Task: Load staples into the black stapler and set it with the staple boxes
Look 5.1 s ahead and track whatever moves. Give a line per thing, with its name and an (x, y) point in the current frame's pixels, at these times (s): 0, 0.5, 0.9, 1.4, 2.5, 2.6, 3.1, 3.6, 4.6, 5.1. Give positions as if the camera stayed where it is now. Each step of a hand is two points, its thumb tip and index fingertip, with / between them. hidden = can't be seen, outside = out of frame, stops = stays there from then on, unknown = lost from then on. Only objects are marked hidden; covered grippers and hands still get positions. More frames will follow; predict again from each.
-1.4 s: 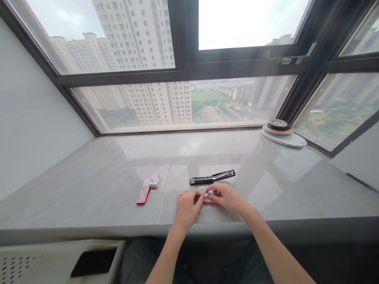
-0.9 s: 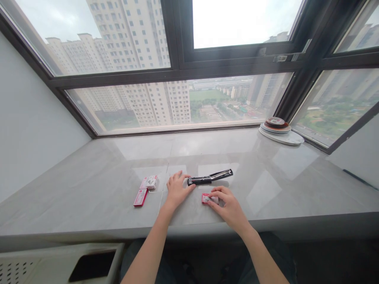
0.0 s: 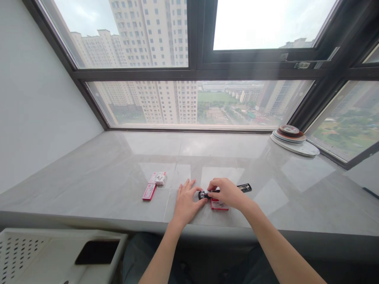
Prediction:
black stapler: (223, 192) (223, 191) (224, 191) (214, 190) (227, 191) (226, 193) (222, 195) stops
pink staple box: (219, 206) (219, 206) (219, 206) (219, 206) (199, 197) (203, 198) (213, 201) (213, 201) hidden hidden
pink staple box: (149, 191) (149, 191) (149, 191) (149, 191) (149, 191) (149, 191) (149, 191) (162, 195) (215, 200) (215, 199)
pink staple box: (153, 178) (153, 178) (153, 178) (153, 178) (153, 178) (153, 178) (153, 178) (153, 178) (153, 178) (151, 188)
right hand: (209, 194)/(209, 193) (214, 202)/(212, 197) (242, 197)/(244, 194) (220, 189)/(218, 185) (229, 187)/(229, 187) (227, 189)/(227, 189) (227, 191)/(225, 189) (227, 191)/(225, 190) (229, 191)/(224, 192) (232, 189)/(226, 190)

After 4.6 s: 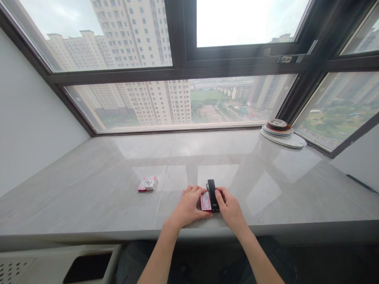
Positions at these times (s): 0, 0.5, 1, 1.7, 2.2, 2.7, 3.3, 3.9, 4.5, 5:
black stapler: (213, 195) (212, 195) (213, 196) (212, 196) (213, 195) (212, 196) (210, 194) (253, 184) (276, 182) (276, 182)
pink staple box: (143, 185) (140, 196) (137, 207) (190, 200) (206, 200) (205, 201) (202, 201) (249, 190) (269, 187) (269, 187)
small white staple box: (151, 183) (151, 183) (151, 183) (151, 183) (151, 183) (159, 183) (201, 186) (242, 177) (260, 175) (260, 175)
left hand: (213, 217)/(210, 194) (157, 179)/(159, 169) (143, 214)/(142, 195) (190, 210)/(193, 192) (215, 219)/(211, 191) (157, 179)/(157, 180) (197, 181)/(198, 187) (240, 175)/(239, 178) (255, 172)/(244, 170) (187, 193)/(189, 183)
right hand: (218, 192)/(214, 193) (221, 190)/(216, 191) (216, 191)/(215, 191) (216, 193)/(214, 193) (217, 193)/(215, 190) (210, 215)/(214, 193) (206, 213)/(204, 196) (253, 201)/(249, 194) (282, 194)/(282, 175) (211, 197)/(210, 181)

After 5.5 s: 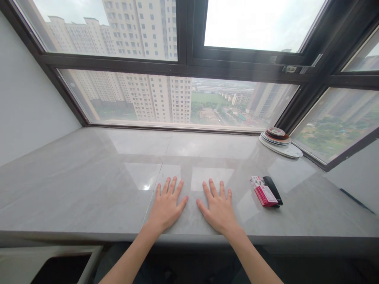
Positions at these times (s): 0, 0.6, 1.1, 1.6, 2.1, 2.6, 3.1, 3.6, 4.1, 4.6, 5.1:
black stapler: (273, 191) (273, 191) (273, 191) (273, 191) (273, 191) (273, 191) (273, 191) (273, 191) (203, 188) (220, 192) (222, 195)
pink staple box: (267, 195) (267, 195) (267, 195) (267, 195) (267, 195) (267, 195) (267, 195) (267, 195) (194, 193) (187, 192) (154, 182)
small white staple box: (257, 181) (257, 181) (257, 181) (257, 181) (257, 181) (257, 181) (257, 181) (259, 182) (193, 180) (184, 183) (184, 183)

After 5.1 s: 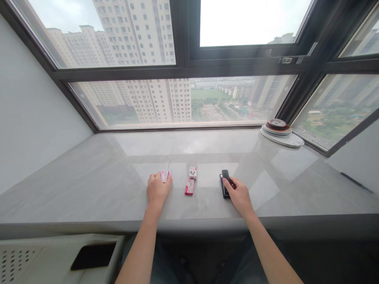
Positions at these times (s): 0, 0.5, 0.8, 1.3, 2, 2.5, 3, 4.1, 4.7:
black stapler: (226, 184) (224, 183) (224, 184) (213, 184) stops
pink staple box: (189, 187) (189, 187) (189, 187) (201, 195) (199, 196) (202, 196) (207, 197) (195, 199) (201, 199)
pink staple box: (165, 177) (153, 190) stops
left hand: (169, 176)/(164, 174) (156, 189)/(150, 188) (190, 187)/(187, 181) (206, 199)/(204, 188) (197, 202)/(199, 189) (200, 202)/(198, 193) (198, 203)/(198, 194) (198, 204)/(196, 192) (197, 205)/(195, 195)
right hand: (226, 180)/(225, 181) (225, 180)/(224, 180) (223, 181)/(225, 178) (216, 186)/(213, 178) (234, 172)/(226, 171) (210, 194)/(211, 202) (217, 193)/(221, 198) (196, 197)/(198, 201) (208, 198)/(205, 199)

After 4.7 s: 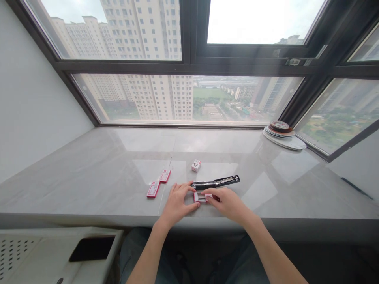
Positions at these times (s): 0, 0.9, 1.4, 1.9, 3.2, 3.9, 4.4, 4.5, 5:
black stapler: (216, 183) (215, 182) (200, 181) (201, 181) (207, 184) (164, 176) stops
pink staple box: (203, 197) (208, 196) (208, 196) (198, 196) hidden hidden (154, 183) stops
small white staple box: (196, 165) (196, 165) (196, 165) (196, 165) (194, 166) (158, 169) stops
left hand: (199, 203)/(197, 193) (201, 192)/(201, 190) (201, 192)/(200, 192) (201, 198)/(199, 197) (197, 175)/(198, 167) (157, 178)/(161, 171) (148, 175)/(153, 167) (148, 176)/(152, 168) (201, 194)/(201, 180)
right hand: (210, 197)/(206, 198) (232, 180)/(229, 175) (198, 184)/(201, 180) (202, 182)/(201, 178) (208, 180)/(207, 178) (165, 173)/(161, 176) (179, 173)/(182, 166) (194, 175)/(197, 167) (208, 192)/(212, 179)

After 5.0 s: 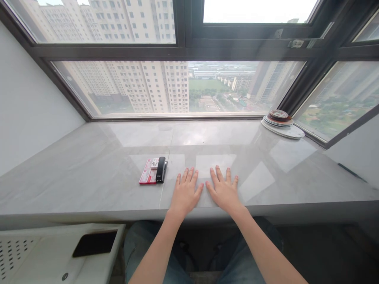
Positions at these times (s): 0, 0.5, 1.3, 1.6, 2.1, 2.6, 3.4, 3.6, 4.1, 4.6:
black stapler: (161, 170) (161, 170) (161, 170) (161, 170) (161, 170) (161, 170) (161, 170) (161, 170) (170, 165) (198, 165)
left hand: (203, 185)/(201, 171) (202, 185)/(201, 171) (200, 184)/(200, 171) (200, 184)/(198, 170) (199, 184)/(198, 170) (199, 185)/(198, 171) (198, 185)/(197, 172) (197, 185)/(198, 172) (193, 189)/(197, 185) (199, 182)/(199, 170)

